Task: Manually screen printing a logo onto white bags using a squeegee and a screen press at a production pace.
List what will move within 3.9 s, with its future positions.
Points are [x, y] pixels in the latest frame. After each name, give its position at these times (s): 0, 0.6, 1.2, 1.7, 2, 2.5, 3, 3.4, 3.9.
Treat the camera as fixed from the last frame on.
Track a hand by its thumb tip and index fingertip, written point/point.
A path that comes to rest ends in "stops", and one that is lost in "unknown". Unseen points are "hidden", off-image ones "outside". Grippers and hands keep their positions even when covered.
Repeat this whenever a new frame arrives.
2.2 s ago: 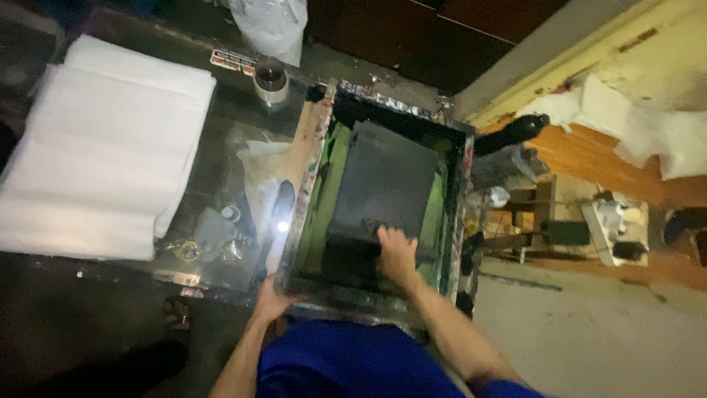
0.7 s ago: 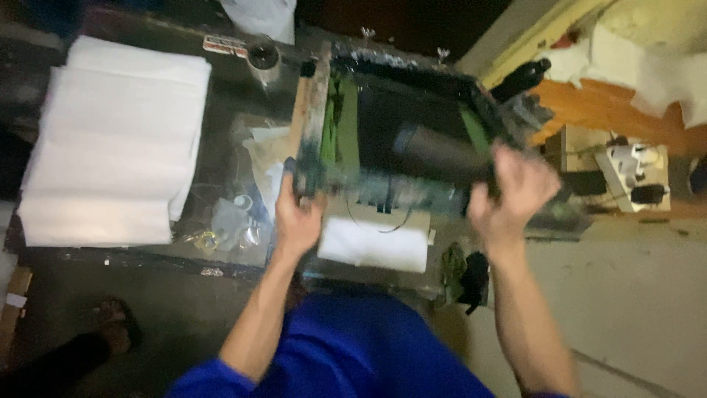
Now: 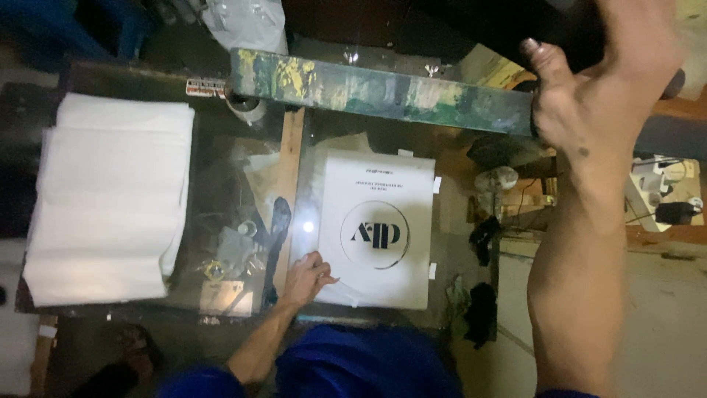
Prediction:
black squeegee: [541, 28] [525, 58] [435, 283] [395, 113] [379, 203] [376, 285] [384, 138] [412, 277] [524, 105]
hinged screen printing frame: [425, 88] [437, 125] [389, 222] [377, 206] [374, 203] [368, 208] [367, 201] [370, 212] [415, 154]
white plastic bag: [376, 230] [267, 261] [175, 270] [175, 270] [175, 270] hidden hidden hidden hidden
white plastic bag: hidden [360, 314] [360, 314] [360, 314] [360, 314] [360, 314] [360, 314] [360, 314] [369, 233]
left hand: [337, 281]/[328, 275] [180, 242]/[190, 232] [293, 306]/[288, 279] [312, 306]/[300, 280] [310, 309]/[301, 287] [306, 300]/[282, 304] [312, 303]/[289, 289] [310, 302]/[281, 280] [330, 286]/[324, 276]
right hand: [529, 37]/outside [514, 88]/[561, 25] [439, 286]/[442, 263] [392, 123]/[400, 102] [378, 215]/[381, 188] [377, 288]/[379, 265] [385, 159]/[391, 136] [422, 290]/[422, 269] [538, 147]/[576, 102]

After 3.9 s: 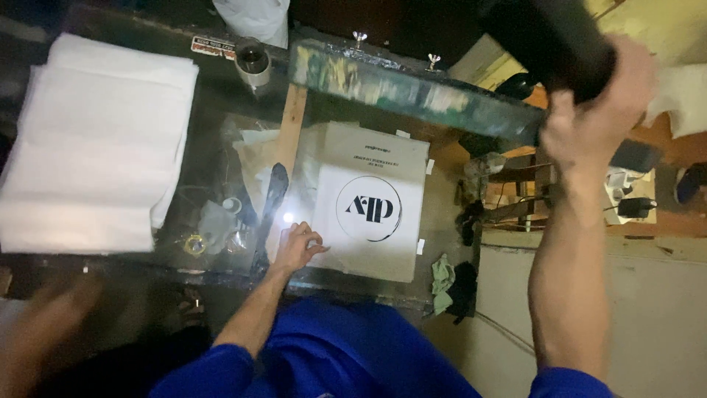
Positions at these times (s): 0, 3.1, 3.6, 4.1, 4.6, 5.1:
black squeegee: [552, 46] hidden hidden [544, 69] [564, 49] [586, 21]
hinged screen printing frame: [447, 94] hidden hidden [459, 104] [474, 106] [507, 89]
bundle of white bags: hidden [95, 143] [105, 145] [67, 164] [41, 178] [331, 306]
left hand: [326, 253]/[321, 244] [96, 223]/[90, 240] [76, 220]/[89, 240] [18, 173]/[28, 194] outside [327, 240]/[333, 245]

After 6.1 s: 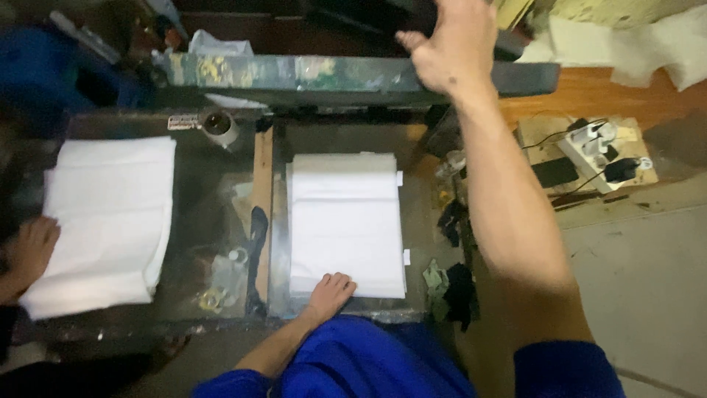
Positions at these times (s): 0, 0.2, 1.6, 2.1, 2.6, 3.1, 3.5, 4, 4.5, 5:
black squeegee: [403, 19] [405, 26] [403, 16] [405, 21] [406, 21] [403, 22] [406, 25] [411, 24] [393, 32] [397, 41]
hinged screen printing frame: [359, 83] [362, 87] [359, 84] [359, 87] [365, 87] [358, 88] [361, 91] [368, 91] [351, 93] [350, 103]
bundle of white bags: [346, 226] [347, 232] [354, 237] [353, 242] [353, 237] [349, 233] [352, 233] [353, 235] [350, 242] [350, 242]
left hand: [345, 291]/[351, 288] [342, 298]/[350, 288] [305, 213]/[294, 209] [299, 219]/[295, 216] [306, 218]/[299, 206] [305, 202]/[298, 200] [303, 236]/[275, 233] [306, 248]/[291, 227] [374, 231]/[363, 206] [337, 182]/[329, 162]
right hand: [397, 41]/outside [398, 40]/[418, 0] [404, 40]/outside [404, 46]/outside [410, 44]/outside [403, 52]/[413, 6] [403, 49]/outside [404, 49]/outside [400, 58]/[408, 13] [401, 67]/[413, 19]

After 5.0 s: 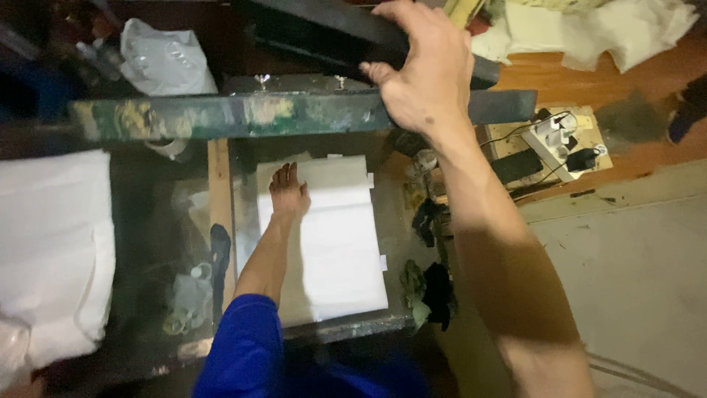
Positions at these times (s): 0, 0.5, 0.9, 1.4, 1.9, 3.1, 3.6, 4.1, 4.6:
black squeegee: [359, 39] [354, 48] [354, 46] [362, 166] [331, 191] [331, 276] [315, 146] [331, 258] [311, 161]
hinged screen printing frame: [309, 113] [288, 124] [283, 119] [301, 186] [316, 210] [307, 206] [304, 200] [304, 214] [310, 207]
left hand: [303, 185]/[292, 163] [310, 189]/[312, 179] [337, 220]/[318, 189] [277, 254]/[266, 242] [219, 318]/[241, 310] [224, 316]/[233, 321] [218, 307]/[223, 319] [223, 319]/[231, 324] [224, 311]/[230, 316]
right hand: [365, 69]/[377, 12] [369, 77]/[379, 23] [366, 66]/[382, 17] [375, 184]/[382, 159] [328, 197]/[324, 180] [331, 293]/[328, 267] [317, 162]/[315, 142] [333, 274]/[330, 250] [317, 170]/[309, 154]

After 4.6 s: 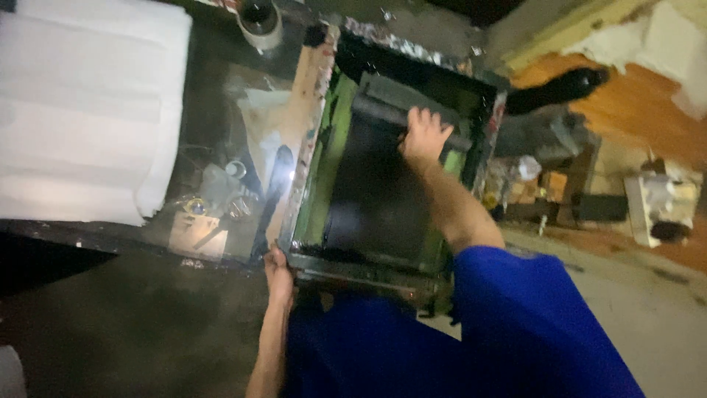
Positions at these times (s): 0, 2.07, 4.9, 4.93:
black squeegee: [411, 121] [699, 42] [540, 155] [519, 183]
hinged screen printing frame: [392, 171] [517, 91] [476, 172] [468, 181]
left hand: [279, 243]/[277, 245] [339, 240]/[330, 239] [414, 272]/[416, 263] [397, 268]/[395, 257]
right hand: [411, 132]/[413, 112] [674, 68]/outside [562, 183]/[624, 155] [544, 210]/[592, 186]

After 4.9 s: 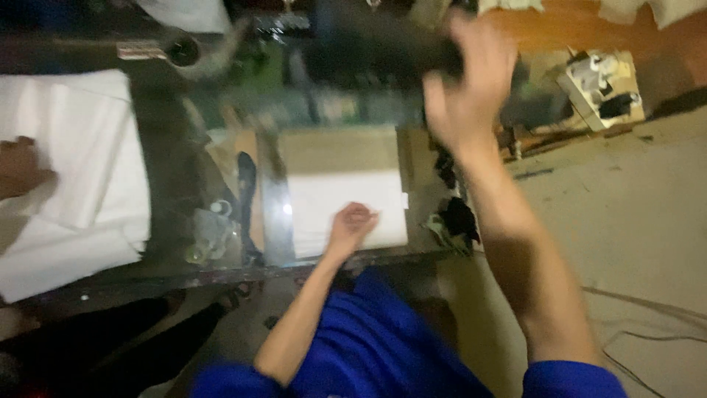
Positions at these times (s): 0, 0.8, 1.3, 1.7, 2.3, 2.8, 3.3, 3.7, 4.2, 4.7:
black squeegee: [398, 55] [342, 48] [355, 200] [355, 204] [347, 125] [393, 93] outside outside outside outside
hinged screen printing frame: [359, 72] [343, 142] [342, 142] [338, 137] [342, 137] [339, 93] [352, 28] outside outside outside
white plastic bag: [345, 188] [345, 188] [345, 188] [345, 188] [345, 188] [345, 188] [340, 163] [324, 172] [306, 181] [307, 181]
left hand: [375, 217]/[371, 208] [293, 253]/[284, 237] [297, 254]/[282, 238] [288, 248]/[266, 245] [289, 248]/[271, 236] [256, 184]/[244, 166] [306, 215]/[302, 219] [270, 230]/[257, 217] [263, 236]/[254, 248] [266, 230]/[269, 235]
right hand: [431, 72]/[445, 27] [339, 66]/[337, 32] [354, 215]/[351, 191] [358, 214]/[352, 194] [346, 140]/[337, 110] [407, 116]/[418, 85] unknown

